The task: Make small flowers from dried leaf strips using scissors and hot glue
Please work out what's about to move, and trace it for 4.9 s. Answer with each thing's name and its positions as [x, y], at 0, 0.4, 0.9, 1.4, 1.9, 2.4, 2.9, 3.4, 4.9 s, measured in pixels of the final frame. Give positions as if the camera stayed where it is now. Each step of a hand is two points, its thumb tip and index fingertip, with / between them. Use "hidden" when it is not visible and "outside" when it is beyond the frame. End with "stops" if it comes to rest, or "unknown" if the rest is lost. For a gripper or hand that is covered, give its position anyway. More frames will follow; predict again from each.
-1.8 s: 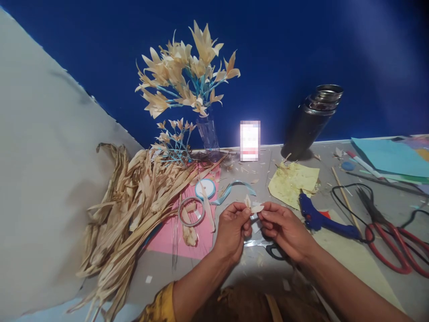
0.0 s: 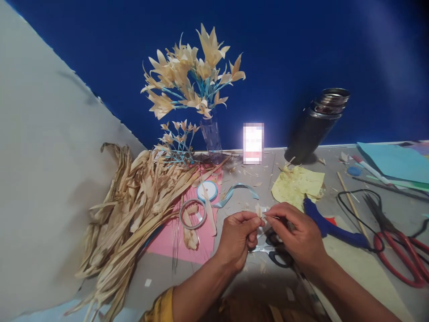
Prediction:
small dried-leaf flower: [260, 215] [258, 211] [257, 210] [264, 210] [278, 193] [279, 191] [284, 188] [286, 189] [289, 189]
blue hot glue gun: [322, 223] [322, 223] [322, 223] [322, 223] [320, 222] [367, 201] [324, 215] [326, 216] [332, 214]
left hand: [264, 218]/[257, 221] [261, 216]/[254, 218] [263, 216]/[255, 217] [270, 214]/[258, 215] [282, 192]/[279, 192] [282, 188]/[277, 190] [289, 188]/[281, 190] stops
right hand: [269, 217]/[266, 220] [269, 214]/[266, 215] [274, 222]/[263, 214] [288, 231]/[276, 223] [327, 229]/[318, 217] [358, 211]/[341, 213] [328, 226]/[315, 219] [334, 231]/[320, 225] [333, 224]/[320, 221]

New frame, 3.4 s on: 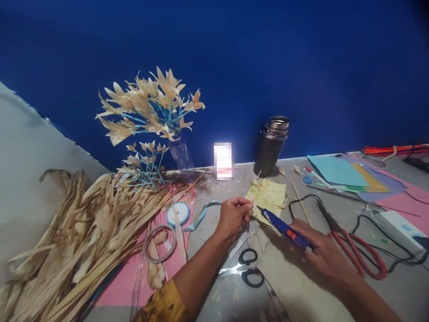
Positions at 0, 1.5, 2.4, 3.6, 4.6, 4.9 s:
small dried-leaf flower: [253, 205] [255, 205] [261, 212] [269, 215] [262, 220] [260, 231]
left hand: [257, 205]/[250, 206] [256, 203]/[249, 205] [266, 212]/[258, 213] [274, 215]/[268, 216] [269, 219]/[261, 219] [268, 231]/[262, 234]
right hand: [294, 242]/[284, 237] [293, 234]/[285, 233] [268, 216]/[262, 217] [273, 206]/[274, 210] [270, 223]/[270, 227] [264, 232]/[269, 239]

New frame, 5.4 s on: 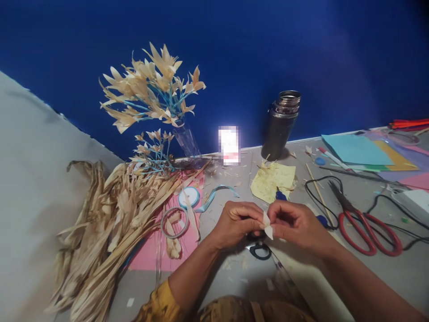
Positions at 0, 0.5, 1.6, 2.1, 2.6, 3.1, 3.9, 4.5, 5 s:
small dried-leaf flower: [267, 224] [254, 214] [258, 217] [240, 217] [233, 216] [231, 221] [233, 218] [235, 214] [238, 210]
left hand: [271, 223]/[267, 226] [254, 215]/[252, 220] [239, 214]/[236, 223] [232, 218]/[235, 217] [232, 218]/[234, 222] [231, 220]/[233, 223] [233, 223]/[232, 225] [234, 225]/[233, 211] [227, 224]/[228, 220]
right hand: [265, 226]/[273, 227] [264, 213]/[263, 219] [259, 215]/[263, 218] [241, 208]/[245, 218] [237, 218]/[235, 220] [236, 219]/[234, 224] [240, 218]/[236, 221] [244, 217]/[239, 221] [249, 211]/[245, 215]

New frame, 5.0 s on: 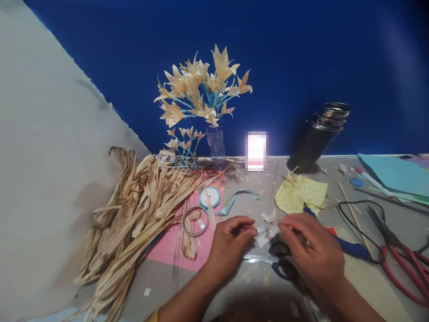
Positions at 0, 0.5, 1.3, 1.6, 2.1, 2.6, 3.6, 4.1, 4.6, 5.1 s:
small dried-leaf flower: [270, 219] [282, 208] [262, 227] [257, 228] [251, 217] [244, 212] [266, 208] [282, 197] [282, 196] [289, 191]
blue hot glue gun: [322, 229] [322, 229] [322, 229] [322, 229] [322, 229] [322, 229] [321, 230] [320, 232] [385, 211] [337, 218]
left hand: [255, 232]/[255, 227] [233, 225]/[237, 230] [266, 232]/[261, 239] [261, 232]/[257, 239] [255, 222]/[251, 227] [249, 217]/[244, 221] [271, 211]/[262, 211] [283, 196]/[279, 197] [285, 195]/[278, 196] [292, 196]/[282, 195]
right hand: [283, 223]/[278, 226] [289, 207]/[287, 209] [275, 224]/[269, 226] [276, 224]/[271, 227] [272, 191]/[268, 194] [261, 191]/[263, 191] [321, 228]/[315, 218] [329, 242]/[319, 227] [381, 217]/[357, 218] [337, 229]/[328, 230]

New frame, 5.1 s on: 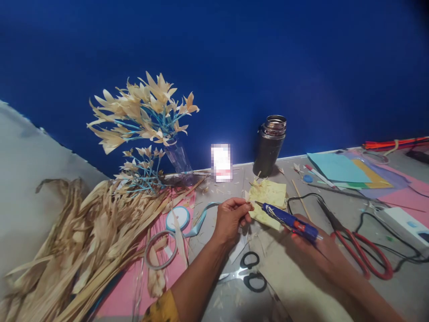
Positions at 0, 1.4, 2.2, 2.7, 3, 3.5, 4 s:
small dried-leaf flower: [250, 201] [251, 202] [251, 202] [252, 202] [258, 206] [262, 211] [266, 213]
blue hot glue gun: [288, 221] [296, 220] [295, 223] [288, 225] [282, 234] stops
left hand: [252, 205]/[246, 205] [253, 206]/[245, 206] [254, 207]/[246, 207] [255, 207]/[248, 207] [260, 210]/[254, 209] [265, 214]/[263, 214] [267, 216]/[266, 215]
right hand: [290, 232]/[286, 233] [294, 230]/[293, 234] [291, 233]/[294, 237] [292, 230]/[286, 229] [287, 225]/[282, 221] [267, 216]/[266, 217] [287, 205]/[283, 210]

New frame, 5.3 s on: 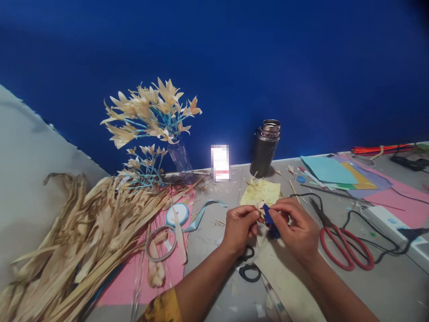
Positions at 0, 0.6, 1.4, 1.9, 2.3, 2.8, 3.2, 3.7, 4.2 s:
right hand: [272, 209]/[271, 211] [267, 212]/[265, 216] stops

